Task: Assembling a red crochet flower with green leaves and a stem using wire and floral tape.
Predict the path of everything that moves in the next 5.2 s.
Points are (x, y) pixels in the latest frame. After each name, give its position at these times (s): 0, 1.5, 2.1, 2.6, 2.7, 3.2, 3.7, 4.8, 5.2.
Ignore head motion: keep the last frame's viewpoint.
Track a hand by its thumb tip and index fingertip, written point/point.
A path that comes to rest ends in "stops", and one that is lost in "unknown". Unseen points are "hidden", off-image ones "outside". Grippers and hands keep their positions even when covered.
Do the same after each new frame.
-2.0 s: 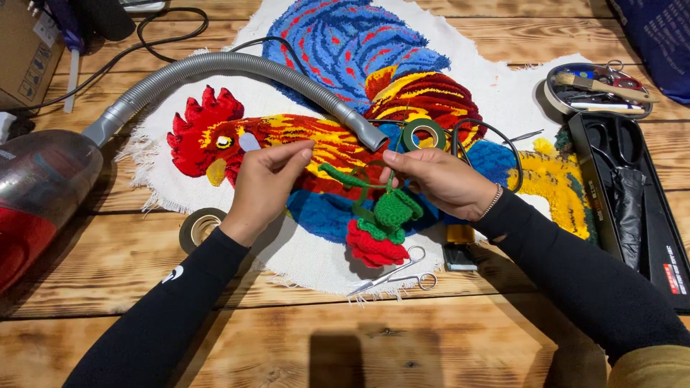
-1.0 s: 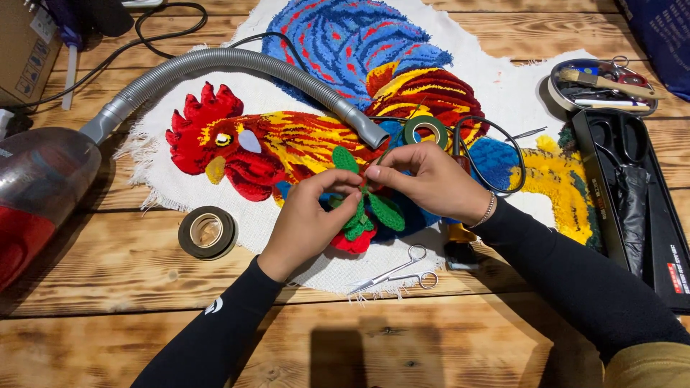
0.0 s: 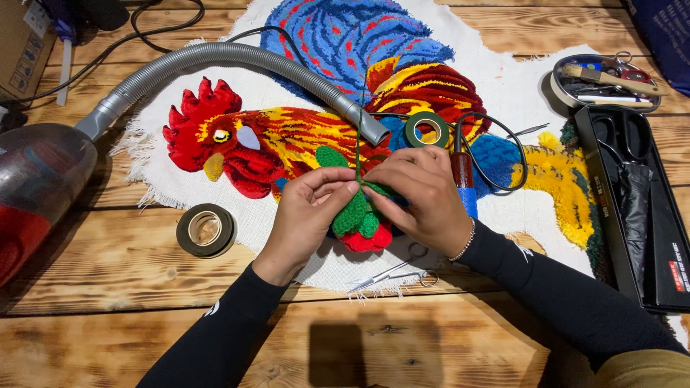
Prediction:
left hand: (353, 188)/(358, 177) (361, 193)/(363, 180) (346, 184)/(348, 171) (356, 192)/(359, 179) (357, 192)/(360, 179) (361, 196)/(369, 180) (364, 197)/(368, 180) (362, 194)/(368, 177) (349, 184)/(354, 168)
right hand: (370, 195)/(371, 178) (376, 185)/(372, 191) (374, 217)/(377, 153) (385, 195)/(375, 174) (386, 197)/(374, 177) (384, 196)/(381, 180) (380, 195)/(382, 185) (386, 188)/(375, 186) (380, 199)/(384, 133)

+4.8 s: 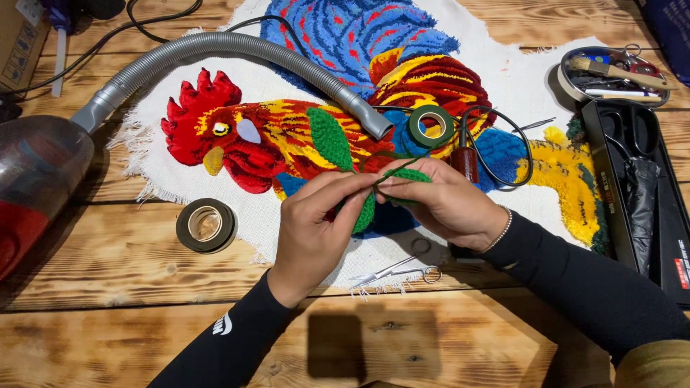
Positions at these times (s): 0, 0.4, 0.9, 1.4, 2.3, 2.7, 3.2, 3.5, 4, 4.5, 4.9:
red crochet flower with green leaves and stem: (365, 196) (359, 204) (363, 214) (367, 210) (361, 208) (357, 192) (354, 186) (357, 184) (358, 179) (353, 163) (356, 149)
left hand: (364, 192)/(369, 174) (350, 180)/(355, 164) (346, 179)/(358, 172) (359, 188)/(364, 170) (350, 180)/(356, 163) (354, 183)/(357, 168) (352, 184)/(352, 169) (349, 177)/(359, 158) (348, 181)/(335, 156) (356, 192)/(348, 140) (343, 124)/(361, 117)
right hand: (388, 185)/(377, 183) (383, 197)/(386, 128) (375, 181)/(369, 170) (376, 187)/(376, 174) (394, 188)/(383, 165) (410, 178)/(403, 155) (422, 161)/(418, 141) (398, 161)/(390, 108) (395, 132)/(390, 134) (425, 124)/(408, 128) (384, 170)/(383, 158)

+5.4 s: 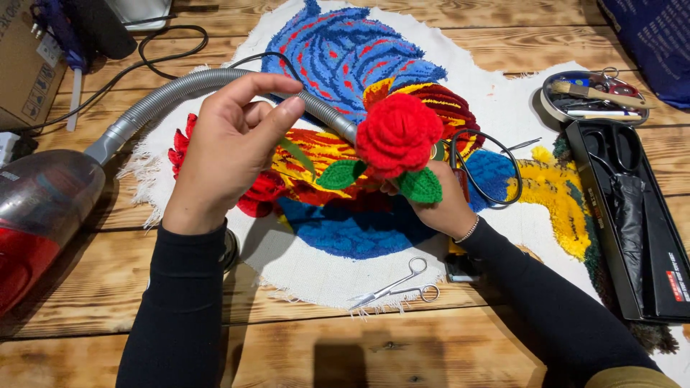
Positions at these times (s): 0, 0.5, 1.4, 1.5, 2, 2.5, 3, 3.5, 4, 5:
red crochet flower with green leaves and stem: (394, 154) (420, 110) (370, 110) (384, 112) (390, 114) (395, 119) (373, 132) (376, 142) (372, 131) (376, 126)
strip of green floral tape: (298, 154) hidden hidden hidden (284, 174) stops
left hand: (296, 109)/(300, 92) (347, 176)/(342, 154) (359, 156)/(366, 145) (366, 158)/(372, 149) (375, 163)/(384, 155) (375, 167)/(382, 163) (365, 169)/(371, 148) (366, 176)/(370, 153) (359, 180)/(355, 160) (367, 177)/(384, 173)
right hand: (394, 187)/(388, 175) (402, 156)/(390, 157) (379, 183)/(389, 142) (384, 179)/(381, 145) (394, 163)/(393, 145) (398, 163)/(397, 139) (400, 173)/(412, 141) (410, 175)/(405, 144) (419, 177)/(416, 164) (412, 160)/(415, 144)

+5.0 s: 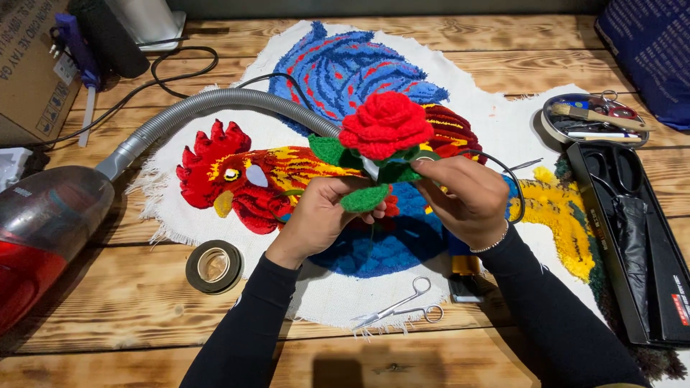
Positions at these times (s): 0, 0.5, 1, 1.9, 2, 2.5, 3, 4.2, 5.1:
red crochet flower with green leaves and stem: (381, 145) (384, 197) (380, 196) (403, 208) (405, 212) (379, 164) (355, 139) (363, 133) (366, 123)
left hand: (372, 195)/(388, 191) (371, 211)/(381, 196) (367, 213)/(370, 206) (383, 232)/(386, 224) (384, 233)/(390, 220) (368, 208)/(374, 194) (363, 185)/(374, 178) (364, 193)/(374, 176) (366, 181)/(366, 170)
right hand: (415, 179)/(418, 164) (419, 194)/(432, 175) (425, 202)/(426, 181) (426, 174)/(405, 179) (426, 172)/(408, 182) (421, 192)/(412, 198) (434, 176)/(446, 156) (413, 179)/(412, 160) (368, 209)/(363, 191)

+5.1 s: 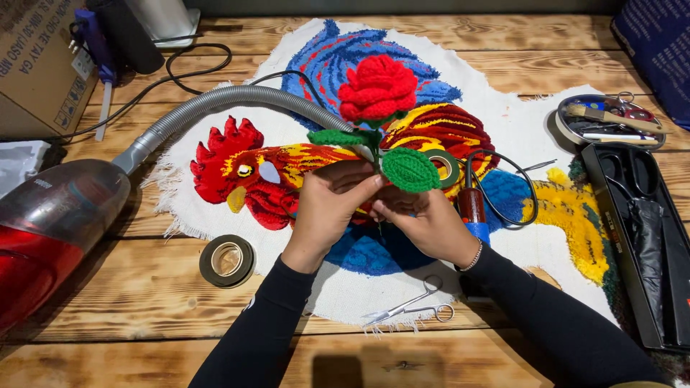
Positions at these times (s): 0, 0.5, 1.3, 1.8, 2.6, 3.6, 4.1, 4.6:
red crochet flower with green leaves and stem: (376, 122) (373, 125) (356, 122) (355, 122) (354, 122) (368, 121) (374, 121) (386, 141)
right hand: (376, 208)/(372, 190) (381, 207)/(376, 190) (383, 219)/(369, 215) (385, 220)/(374, 218) (384, 220)/(370, 214) (375, 226)/(369, 218) (374, 222)/(371, 215) (375, 213)/(374, 200)

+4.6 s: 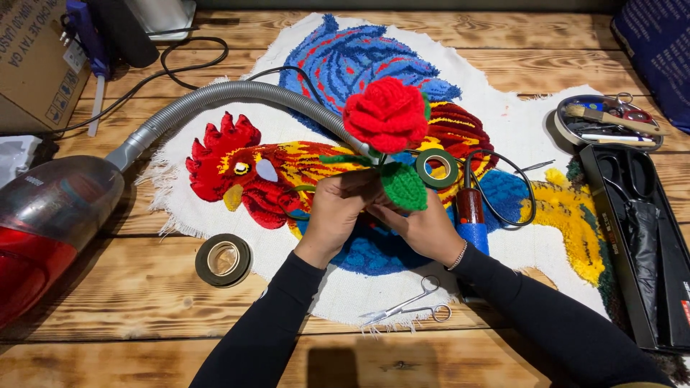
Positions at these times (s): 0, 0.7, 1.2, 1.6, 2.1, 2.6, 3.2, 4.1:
red crochet flower with green leaves and stem: (386, 138) (270, 83) (319, 94) (335, 95) (350, 101) (376, 119) (392, 126) (406, 134)
strip of green floral tape: hidden (319, 204) (334, 200) (373, 210) (371, 203) (388, 206) (382, 212) hidden
left hand: (376, 186)/(383, 174) (275, 136)/(274, 136) (306, 146)/(307, 141) (330, 154)/(328, 148) (339, 156)/(348, 151) (356, 168)/(359, 163) (361, 171)/(364, 163) (378, 182)/(388, 173)
right hand: (374, 211)/(372, 198) (378, 198)/(375, 188) (352, 210)/(351, 201) (404, 169)/(397, 160) (414, 152)/(405, 144) (428, 142)/(421, 144) (410, 151)/(409, 149) (416, 148)/(437, 139)

